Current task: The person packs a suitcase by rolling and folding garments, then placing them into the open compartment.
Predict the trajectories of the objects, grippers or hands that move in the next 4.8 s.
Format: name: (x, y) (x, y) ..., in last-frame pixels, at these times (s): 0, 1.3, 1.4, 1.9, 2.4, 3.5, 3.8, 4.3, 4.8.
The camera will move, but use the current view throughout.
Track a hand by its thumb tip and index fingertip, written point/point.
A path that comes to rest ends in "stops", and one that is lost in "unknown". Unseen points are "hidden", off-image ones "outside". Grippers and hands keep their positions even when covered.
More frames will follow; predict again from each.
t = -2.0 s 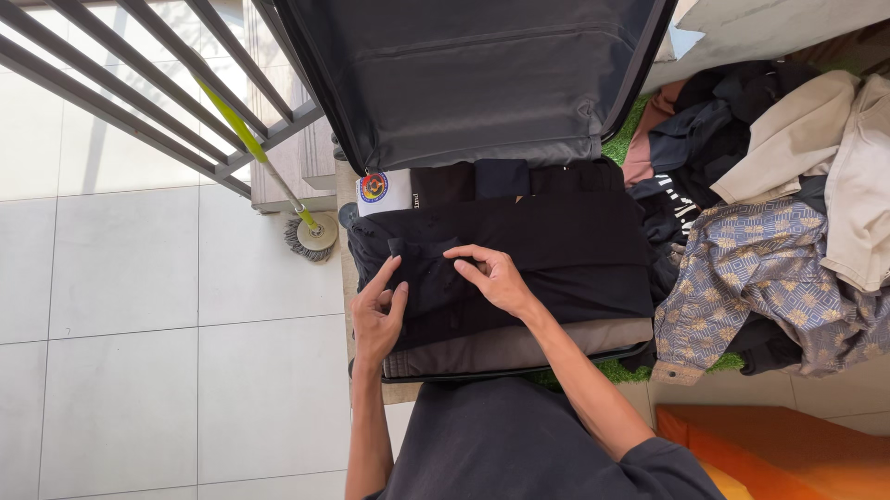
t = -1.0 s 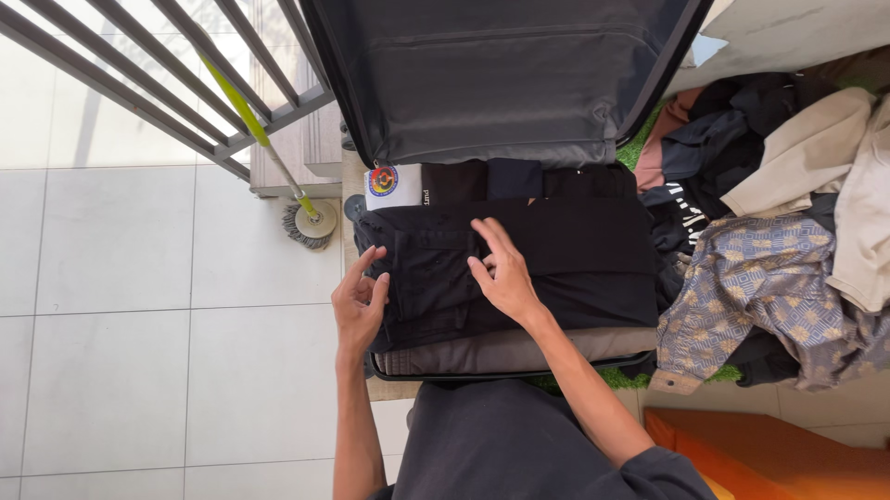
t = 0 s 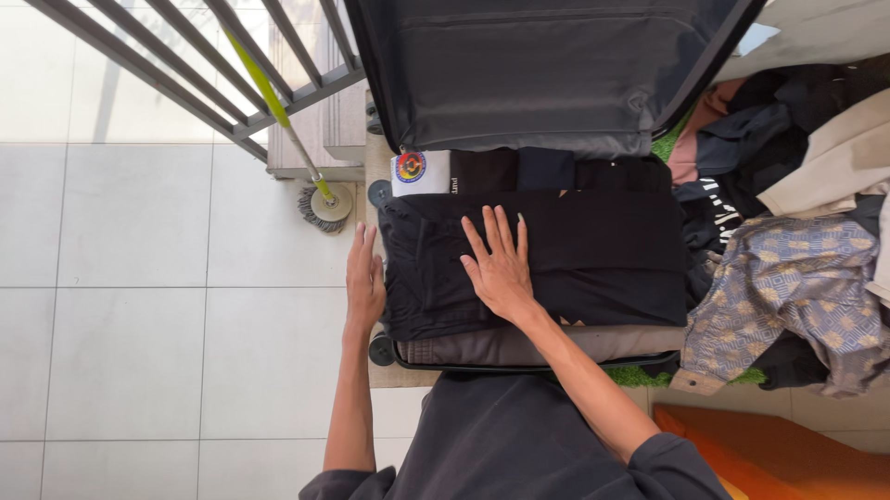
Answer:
black T-shirt with tan print: (534, 261) (517, 264) (517, 264) (531, 246) (531, 246) (531, 246) (531, 246) (512, 238) (564, 240)
left hand: (381, 258)/(373, 226) (360, 240)/(354, 229) (367, 246)/(359, 233) (367, 234)/(361, 227) (451, 266)/(443, 230) (446, 256)/(435, 225) (498, 250)/(494, 226) (704, 288)/(712, 256) (714, 288)/(717, 241)
right hand: (463, 259)/(465, 219) (418, 295)/(416, 288) (417, 293)/(416, 287) (417, 314)/(420, 287) (495, 286)/(509, 236) (671, 278)/(684, 255) (698, 289)/(688, 282) (663, 283)/(649, 281) (726, 270)/(702, 260)

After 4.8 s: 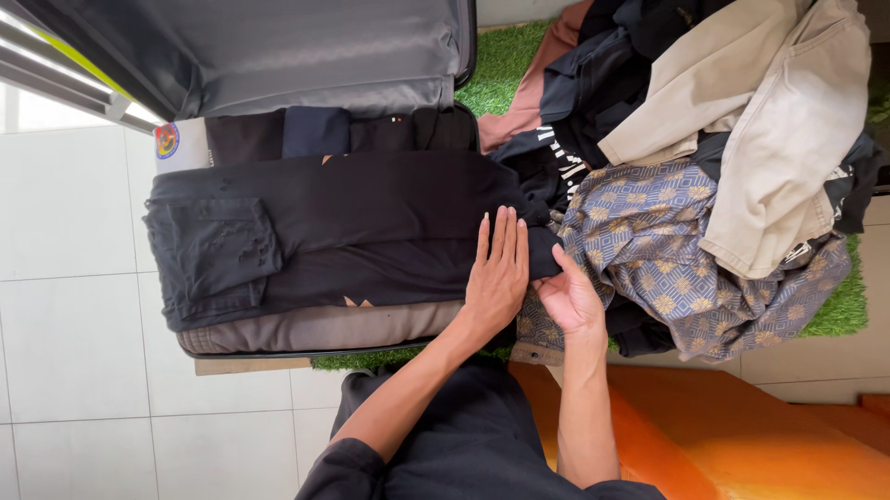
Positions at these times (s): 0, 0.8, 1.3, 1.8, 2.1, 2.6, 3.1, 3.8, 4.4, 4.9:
left hand: (527, 274)/(518, 221) (538, 269)/(547, 225) (574, 262)/(556, 218) (568, 228)/(542, 185) (560, 218)/(538, 178) (520, 217)/(496, 180) (509, 218)/(496, 175) (509, 215)/(494, 187) (467, 186)/(459, 171) (461, 185)/(459, 177)
right hand: (558, 249)/(545, 237) (535, 239)/(517, 220) (560, 221)/(520, 209) (582, 213)/(536, 189) (547, 213)/(526, 183) (548, 232)/(519, 196) (509, 231)/(502, 222) (501, 246)/(512, 207) (456, 285)/(464, 248) (468, 306)/(475, 271)

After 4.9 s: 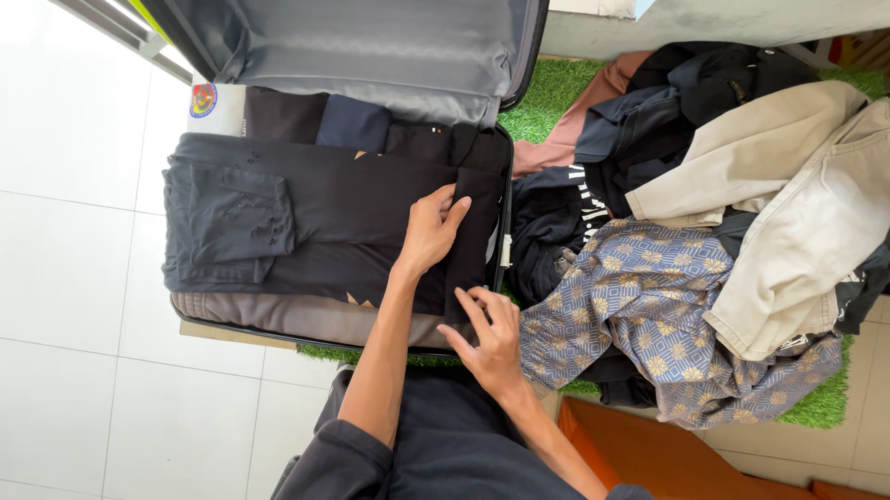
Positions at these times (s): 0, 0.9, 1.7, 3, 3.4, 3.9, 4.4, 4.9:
black T-shirt with tan print: (334, 228) (335, 236) (345, 241) (304, 217) (303, 216) (304, 211) (305, 210) (296, 204)
left hand: (467, 200)/(467, 191) (484, 246)/(475, 207) (486, 289)/(477, 239) (408, 279)/(387, 240) (398, 250)/(382, 212) (410, 257)/(389, 213) (399, 242)/(390, 204) (377, 177)/(377, 160)
right hand: (445, 325)/(461, 292) (508, 290)/(504, 282) (494, 236)/(504, 229) (441, 191)/(440, 174) (386, 190)/(386, 156) (450, 188)/(465, 166) (420, 236)/(450, 210) (388, 253)/(422, 200)

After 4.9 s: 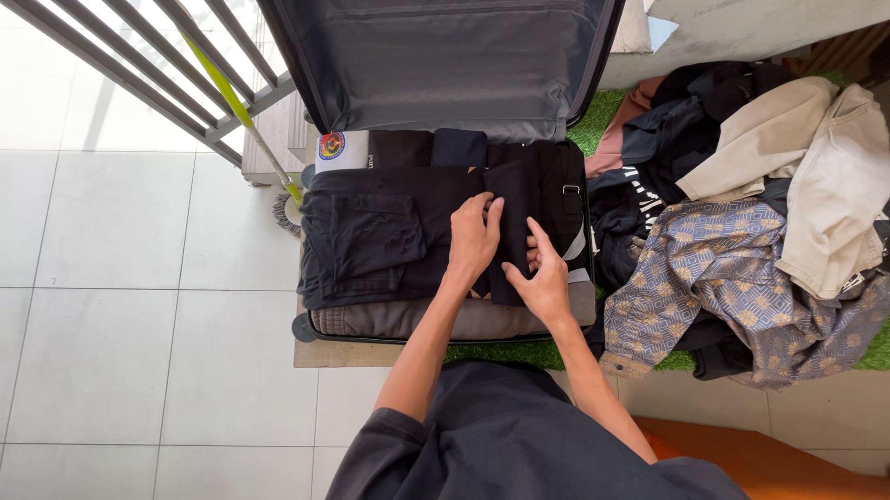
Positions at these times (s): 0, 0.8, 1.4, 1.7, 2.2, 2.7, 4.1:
black T-shirt with tan print: (424, 235) (390, 244) (388, 238) (391, 239) (391, 234) (392, 240) (367, 241)
left hand: (500, 201)/(491, 191) (470, 195)/(468, 197) (465, 192)/(448, 160) (493, 223)/(479, 185) (471, 211)/(470, 179) (472, 197)/(461, 163) (424, 197)/(415, 178)
right hand: (503, 267)/(529, 219) (449, 314)/(463, 268) (441, 323)/(442, 285) (436, 341)/(432, 306) (487, 288)/(493, 275) (462, 277)/(481, 256) (399, 310)/(411, 265)

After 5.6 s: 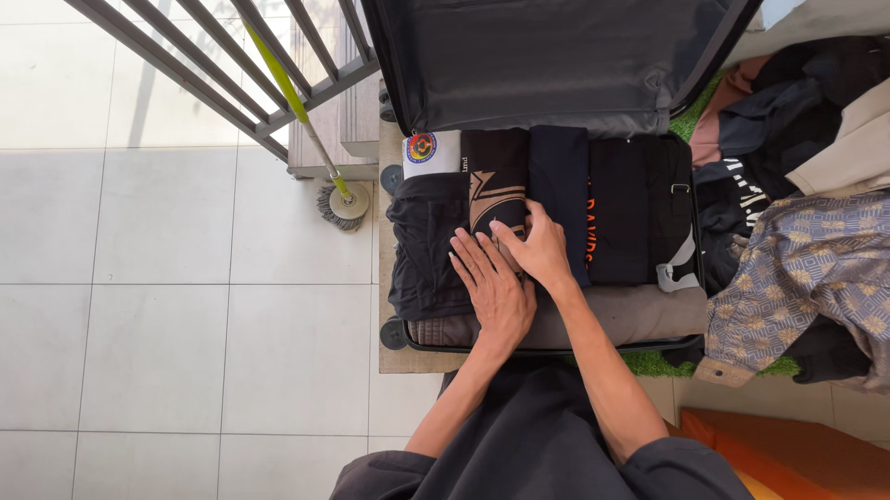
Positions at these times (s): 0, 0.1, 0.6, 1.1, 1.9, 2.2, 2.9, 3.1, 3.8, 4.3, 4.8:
black T-shirt with tan print: (462, 240) (463, 242) (495, 235) (553, 227) (550, 229) (542, 229) (535, 231) stops
left hand: (527, 278)/(477, 236) (521, 280)/(473, 237) (571, 273)/(528, 224) (639, 270)/(603, 220) (642, 267)/(594, 219) (620, 244)/(583, 207) (606, 255)/(561, 207) (582, 250)/(540, 210) (595, 274)/(561, 227) (595, 281)/(547, 237) (582, 286)/(538, 236)
right hand: (495, 225)/(524, 202) (491, 221)/(518, 199) (543, 204)/(550, 183) (616, 204)/(619, 187) (613, 201)/(623, 184) (618, 189)/(620, 176) (591, 204)/(597, 179) (577, 212)/(573, 186) (549, 197)/(531, 177) (573, 195)/(587, 169) (570, 239)/(574, 225)

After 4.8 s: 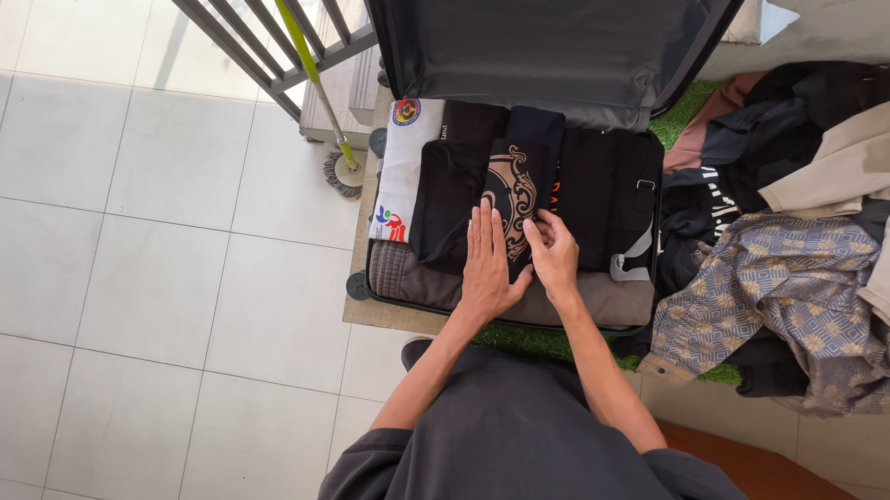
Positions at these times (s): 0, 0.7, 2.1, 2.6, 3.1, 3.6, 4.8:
black T-shirt with tan print: (492, 208) (463, 213) (434, 210) (443, 206) (515, 227) (573, 241) (617, 193)
left hand: (530, 269)/(492, 212) (479, 219)/(455, 194) (407, 192)/(402, 180) (417, 205)/(415, 195) (492, 245)/(501, 164) (526, 245)/(534, 221) (629, 149)/(652, 134)
right hand: (527, 223)/(538, 211) (490, 222)/(499, 203) (443, 238)/(463, 216) (433, 236)/(465, 206) (519, 250)/(527, 200) (596, 250)/(583, 212) (612, 228)/(639, 212)

